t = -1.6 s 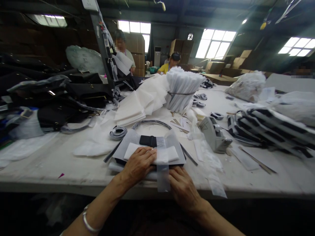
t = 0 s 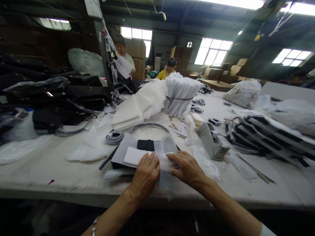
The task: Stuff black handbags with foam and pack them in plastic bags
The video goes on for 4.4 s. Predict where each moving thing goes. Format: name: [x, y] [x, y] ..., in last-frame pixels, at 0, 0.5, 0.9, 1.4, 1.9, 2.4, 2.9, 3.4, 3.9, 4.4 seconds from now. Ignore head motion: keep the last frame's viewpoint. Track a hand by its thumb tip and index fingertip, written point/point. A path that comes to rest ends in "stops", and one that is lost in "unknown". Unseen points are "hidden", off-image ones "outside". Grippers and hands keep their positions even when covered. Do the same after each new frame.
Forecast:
translucent plastic strip: [164, 163] [164, 159] [164, 156] [165, 157] [164, 156] [165, 155] [165, 156] [165, 166] [166, 170] [165, 166]
right hand: [172, 166]/[165, 157] [172, 153]/[164, 153] [164, 142]/[159, 143] [162, 140]/[164, 139] [165, 143]/[156, 139] [168, 141]/[164, 143] [167, 145]/[167, 149] [172, 201]/[166, 193] [179, 209]/[174, 215] [172, 213]/[173, 216]

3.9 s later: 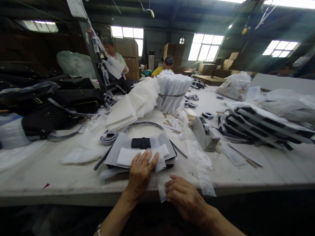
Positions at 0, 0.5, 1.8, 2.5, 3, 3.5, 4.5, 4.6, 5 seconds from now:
translucent plastic strip: [159, 164] [158, 161] [159, 165] [161, 176] [162, 180] [160, 174] [158, 163] [158, 158] [157, 154]
left hand: [151, 163]/[158, 154] [151, 164]/[159, 155] [152, 164]/[158, 156] [157, 166]/[157, 154] [156, 162]/[158, 154] [153, 163]/[159, 156] [152, 166]/[159, 159] [156, 168]/[158, 157] [153, 159]/[156, 160]
right hand: [172, 198]/[167, 204] [164, 203]/[166, 205] [163, 163]/[161, 161] [158, 162]/[157, 162] [158, 160]/[160, 162] [168, 197]/[163, 186] [166, 163]/[158, 166] [166, 161]/[159, 163] [159, 154]/[161, 157]

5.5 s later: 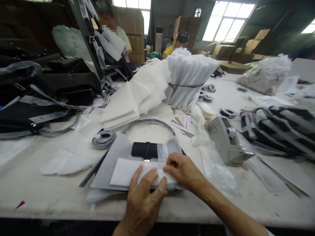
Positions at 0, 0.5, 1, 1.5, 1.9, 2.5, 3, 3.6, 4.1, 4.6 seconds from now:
black handbag with white foam padding: [140, 169] [140, 170] [138, 170] [139, 170] [137, 171] [141, 169] [141, 170] [141, 168] [142, 169] [150, 159]
translucent plastic strip: [163, 165] [164, 162] [165, 165] [165, 165] [165, 165] [165, 168] [163, 172] [164, 169] [165, 158] [170, 146]
piece of clear tape: hidden hidden hidden [250, 139] [245, 158] [236, 164] [160, 165] [163, 148] hidden hidden
left hand: [161, 186]/[166, 179] [166, 190]/[171, 183] [162, 190]/[168, 180] [160, 191]/[168, 182] [163, 191]/[168, 181] [165, 191]/[169, 183] [163, 188]/[167, 180] [162, 186]/[166, 181] [163, 188]/[166, 181] [172, 172]/[178, 159]
right hand: [167, 168]/[170, 170] [174, 158]/[176, 159] [242, 141]/[243, 148] [254, 139]/[255, 146] [250, 161]/[253, 169] [235, 166]/[237, 173] [172, 178]/[169, 177] [163, 152]/[162, 144] [166, 187]/[162, 170] [178, 170]/[166, 151]

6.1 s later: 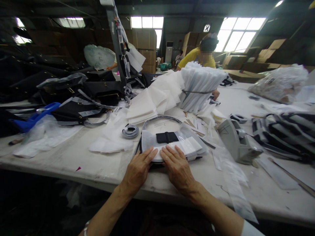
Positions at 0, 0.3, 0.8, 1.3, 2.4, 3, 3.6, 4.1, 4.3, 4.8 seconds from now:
black handbag with white foam padding: [169, 148] [170, 149] [171, 149] [170, 149] [171, 148] [169, 150] [169, 147] [167, 145] [165, 143] [161, 140]
translucent plastic strip: [235, 193] [235, 193] [235, 193] [235, 193] [235, 193] [235, 193] [235, 193] [235, 193] [235, 193] [224, 178]
left hand: [149, 161]/[156, 151] [147, 162]/[157, 155] [148, 165]/[157, 157] [143, 161]/[145, 146] [152, 154]/[141, 142] [146, 158]/[138, 144] [153, 163]/[160, 151] [150, 158]/[154, 149] [147, 157]/[150, 145] [142, 157]/[140, 144]
right hand: [166, 161]/[159, 152] [166, 161]/[157, 152] [166, 162]/[157, 153] [162, 169]/[158, 152] [156, 171]/[158, 153] [163, 166]/[156, 156] [157, 160]/[156, 154] [202, 170]/[195, 158] [229, 171]/[228, 156] [212, 166]/[206, 161]

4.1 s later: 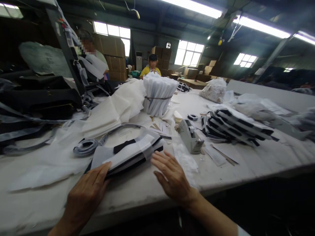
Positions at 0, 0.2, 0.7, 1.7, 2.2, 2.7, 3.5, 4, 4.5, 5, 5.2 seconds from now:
black handbag with white foam padding: [128, 155] [126, 154] [122, 151] [136, 152] [138, 160] [134, 164] [134, 163] [132, 163] [131, 164] [136, 161] [136, 160]
translucent plastic strip: [190, 178] [190, 178] [179, 173] [130, 202] hidden hidden [131, 142] [127, 140] [114, 138] [119, 157] [117, 162]
left hand: [107, 176]/[111, 164] [104, 176]/[106, 161] [97, 178]/[93, 162] [112, 175]/[117, 163] [121, 182]/[129, 170] [119, 185]/[129, 173] [120, 185]/[129, 172] [114, 185]/[123, 173] [115, 184]/[123, 173] [116, 180]/[123, 170] [114, 180]/[120, 170]
right hand: [158, 172]/[151, 162] [185, 164]/[183, 152] [171, 165]/[166, 161] [130, 184]/[127, 177] [137, 143]/[135, 145] [124, 153]/[124, 152] [129, 143]/[132, 140] [125, 140]/[132, 136] [115, 144]/[117, 135] [123, 165]/[121, 168] [121, 176]/[116, 179]

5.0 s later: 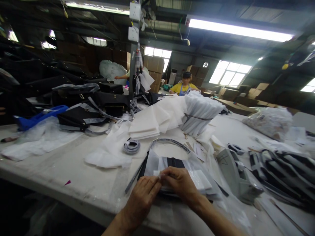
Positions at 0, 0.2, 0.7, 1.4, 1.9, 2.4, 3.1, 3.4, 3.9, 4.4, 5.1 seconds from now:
translucent plastic strip: [162, 167] [162, 171] [163, 172] [163, 171] [164, 175] [159, 232] [169, 190] [165, 174] [164, 172] [165, 168] [165, 169]
left hand: [157, 189]/[164, 181] [156, 188]/[160, 180] [157, 188]/[161, 182] [153, 192]/[162, 181] [158, 189]/[164, 185] [159, 190]/[166, 187] [163, 201]/[167, 188] [163, 185]/[165, 189] [162, 180]/[164, 182] [173, 196]/[174, 184] [170, 195]/[173, 185]
right hand: [163, 176]/[160, 178] [163, 187]/[158, 187] [162, 202]/[158, 193] [165, 192]/[159, 185] [169, 201]/[164, 200] [168, 228]/[156, 225] [175, 194]/[165, 193] [166, 177]/[167, 182] [166, 175]/[168, 177] [167, 172]/[167, 174] [166, 170]/[164, 171]

